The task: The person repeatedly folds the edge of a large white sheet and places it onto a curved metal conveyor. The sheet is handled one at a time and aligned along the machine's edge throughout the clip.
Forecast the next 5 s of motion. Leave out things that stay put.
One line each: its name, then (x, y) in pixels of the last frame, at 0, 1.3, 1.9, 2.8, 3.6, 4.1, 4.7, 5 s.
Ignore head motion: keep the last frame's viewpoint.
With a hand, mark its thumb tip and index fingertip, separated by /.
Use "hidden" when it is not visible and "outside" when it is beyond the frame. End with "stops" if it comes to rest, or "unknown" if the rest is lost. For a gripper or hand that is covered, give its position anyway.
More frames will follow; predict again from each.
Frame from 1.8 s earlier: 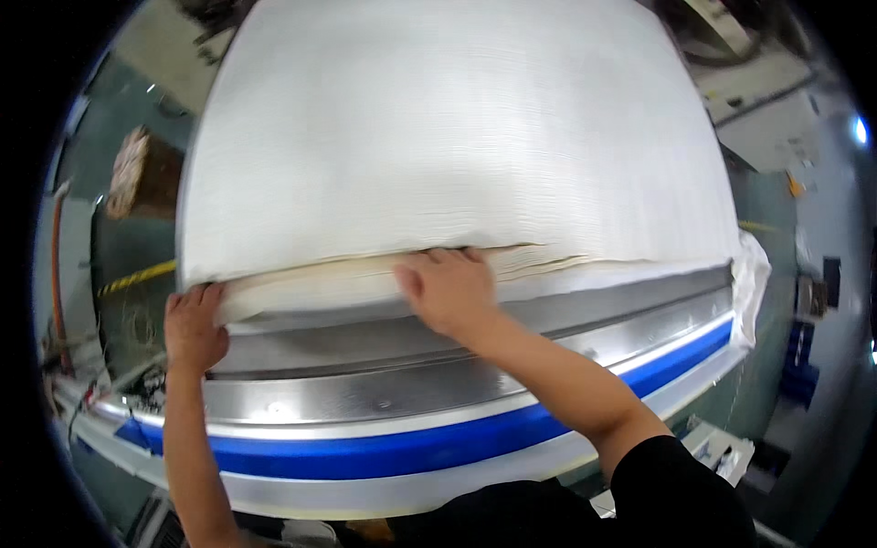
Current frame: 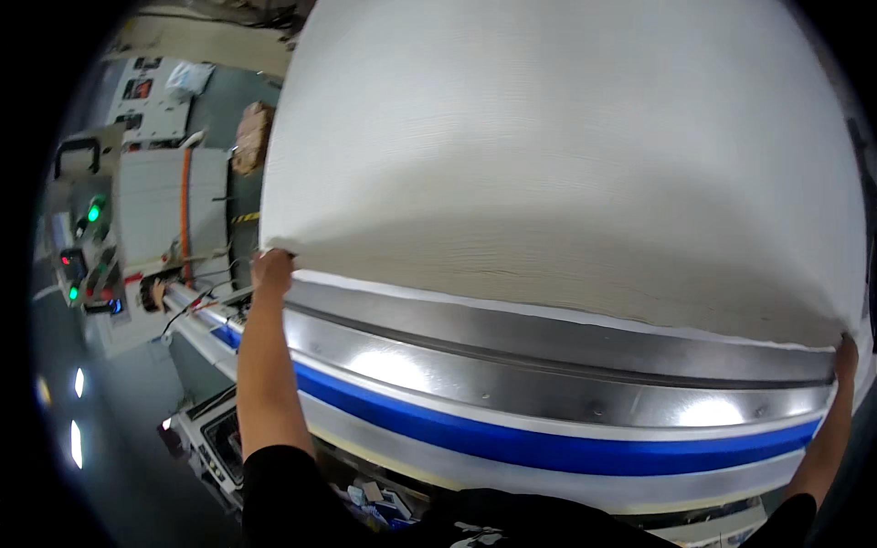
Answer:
bundle of folded white sheets: (548, 292) (450, 255) (561, 278) (555, 276) (654, 317) (610, 328) (571, 428) (556, 460)
left hand: (281, 267)/(284, 265) (305, 275)/(299, 261) (307, 282)/(322, 255) (306, 279)/(316, 257) (276, 265)/(276, 261) (270, 275)/(275, 265) (252, 362)/(263, 353) (286, 399)/(291, 393)
right hand: (844, 343)/(846, 333) (548, 277)/(530, 238) (415, 295)/(442, 286) (345, 278)/(369, 282) (834, 335)/(830, 341) (841, 361)/(838, 348) (836, 436)/(836, 421) (804, 460)/(802, 455)

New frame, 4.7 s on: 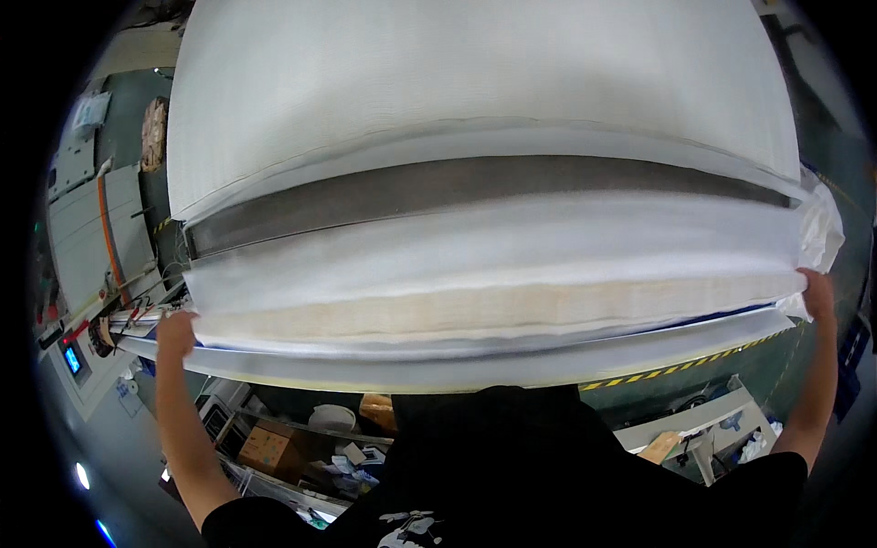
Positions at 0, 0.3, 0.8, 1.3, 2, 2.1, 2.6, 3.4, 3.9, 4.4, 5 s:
bundle of folded white sheets: (500, 304) (496, 345) (428, 334) (516, 323) (239, 376) (239, 376) (239, 376) (239, 376) (239, 376) hidden hidden
left hand: (185, 331)/(193, 319) (225, 361)/(230, 355) (198, 339)/(197, 340) (230, 282)/(226, 273) (265, 252)/(256, 242) (263, 240)/(254, 229) (260, 227)/(247, 212) (241, 229)/(221, 213) (206, 212)/(189, 196) (205, 213)/(194, 199) (206, 220)/(196, 211)
right hand: (806, 286)/(801, 271) (776, 316)/(773, 312) (771, 319)/(770, 316) (714, 334)/(711, 313) (662, 296)/(667, 292) (628, 282)/(633, 278) (235, 193)/(244, 187) (200, 174)/(206, 169) stops

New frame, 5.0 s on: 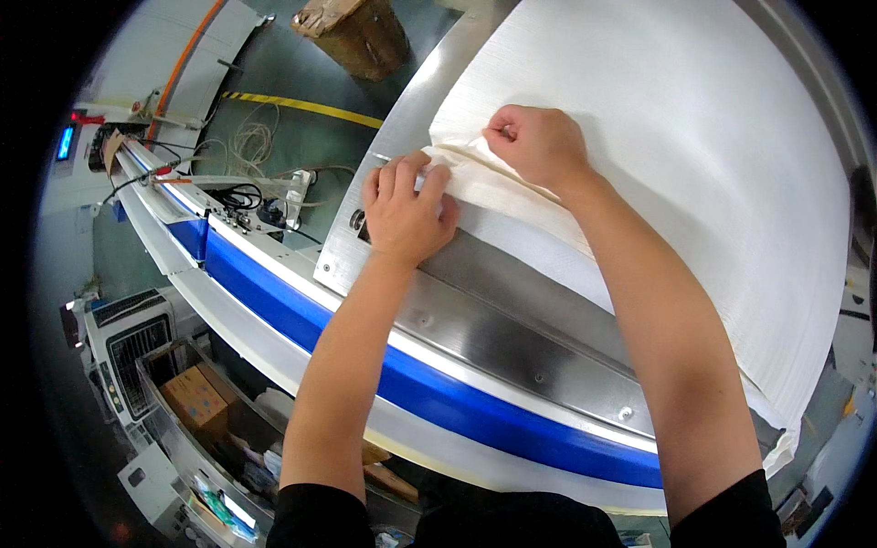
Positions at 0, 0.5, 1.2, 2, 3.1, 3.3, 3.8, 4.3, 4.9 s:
bundle of folded white sheets: (565, 229) (627, 307) (676, 376) (667, 401) (557, 452) (584, 451) (543, 426) stops
left hand: (440, 196)/(442, 173) (410, 202)/(432, 166) (342, 153)/(345, 149) (285, 201)/(307, 185) (271, 296)/(262, 293) (346, 324)/(340, 306) (411, 388)/(406, 369) (514, 311)/(511, 283) (517, 287)/(507, 249)
right hand: (492, 133)/(502, 133) (690, 321)/(687, 333) (777, 422)/(772, 424) (782, 470)/(785, 459) (718, 507)/(721, 502) (701, 506)/(704, 492) (699, 480)/(699, 477) (682, 442)/(684, 437) (512, 171)/(513, 164)

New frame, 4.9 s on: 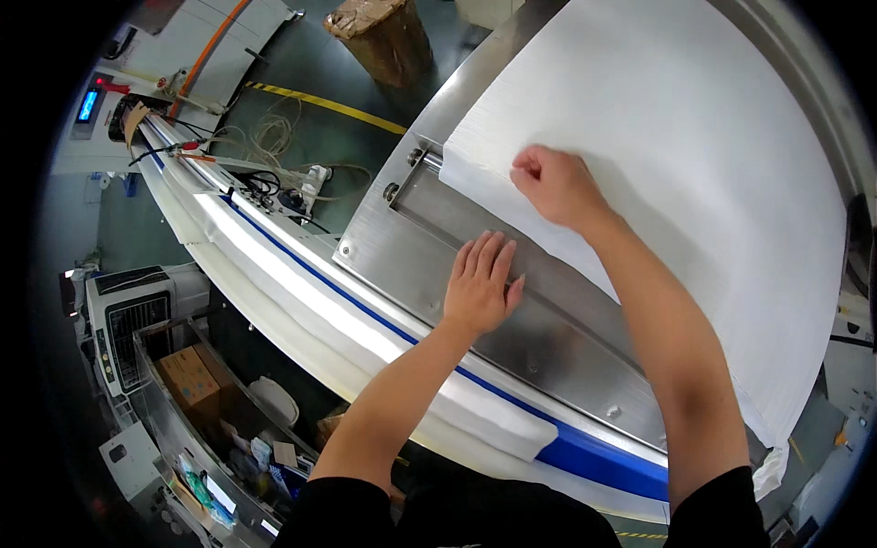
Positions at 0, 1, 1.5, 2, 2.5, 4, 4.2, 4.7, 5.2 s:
bundle of folded white sheets: hidden (562, 233) (564, 234) (578, 284) (605, 316) (555, 447) (543, 461) (554, 450) (584, 455)
left hand: (517, 279)/(511, 243) (461, 181)/(481, 151) (466, 180)/(478, 153) (432, 205)/(452, 181) (425, 183)/(434, 166) (316, 298)/(328, 290) (317, 342)/(321, 336) (294, 302)/(284, 292) (421, 372)/(420, 353)
right hand: (520, 174)/(522, 169) (511, 141)/(517, 142) (510, 141)/(516, 142) (541, 226)/(546, 220) (752, 394)/(740, 407) (740, 507)/(741, 499) (720, 515)/(718, 513) (709, 516)/(709, 517) (687, 508)/(689, 496)

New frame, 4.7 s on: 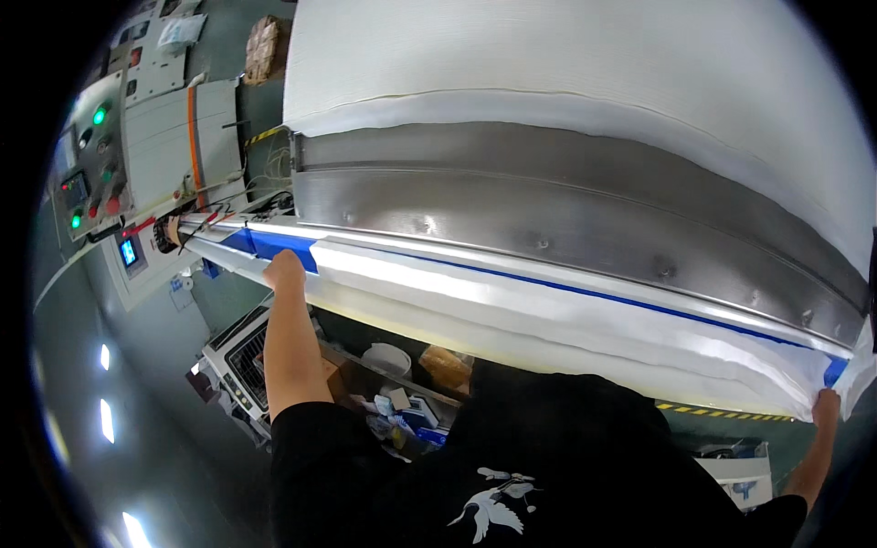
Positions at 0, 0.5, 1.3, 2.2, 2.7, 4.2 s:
bundle of folded white sheets: (548, 315) (589, 315) (418, 282) (418, 282) (418, 282) hidden
left hand: (290, 265)/(286, 263) (362, 271)/(357, 256) (398, 272)/(400, 278) stops
right hand: (818, 397)/(819, 398) (781, 386)/(784, 366) (752, 347)/(751, 361) (751, 344)/(753, 345) (747, 344)/(747, 358) (744, 345)/(743, 355)

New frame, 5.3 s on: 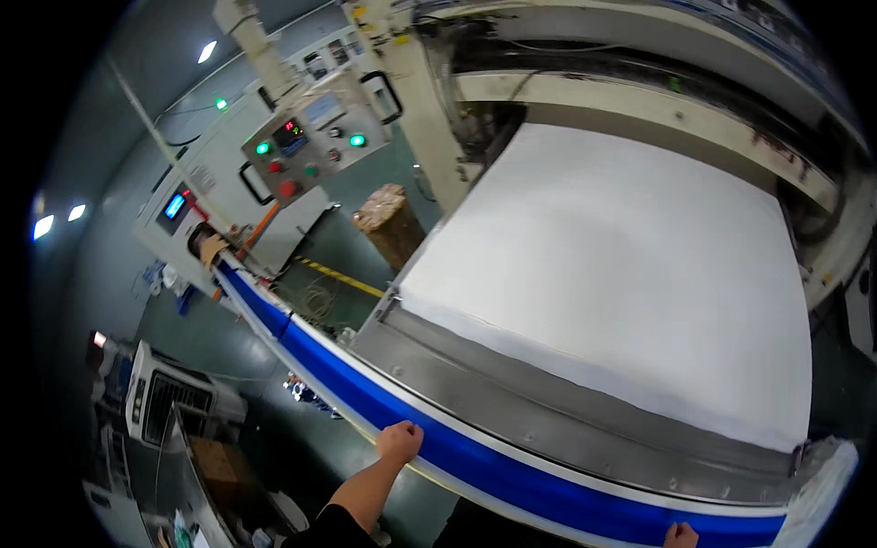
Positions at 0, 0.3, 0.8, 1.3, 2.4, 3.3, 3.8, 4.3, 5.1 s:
bundle of folded white sheets: hidden hidden hidden hidden (465, 319) (465, 317) (468, 322) (467, 320) (486, 332)
left hand: (417, 428)/(412, 433) (420, 428)/(416, 434) (428, 433)/(423, 442) (432, 386)/(430, 376) (434, 345)/(429, 326) (420, 311)/(420, 294) (417, 315)/(417, 300) (420, 311)/(421, 286) (408, 317)/(412, 305)
right hand: (673, 525)/(676, 528) (677, 522)/(680, 526) (672, 520)/(678, 520) (536, 417)/(541, 416) (436, 288)/(444, 289) (437, 285)/(444, 286) (438, 285)/(445, 287) (438, 285)/(445, 287) (443, 312)/(449, 313)

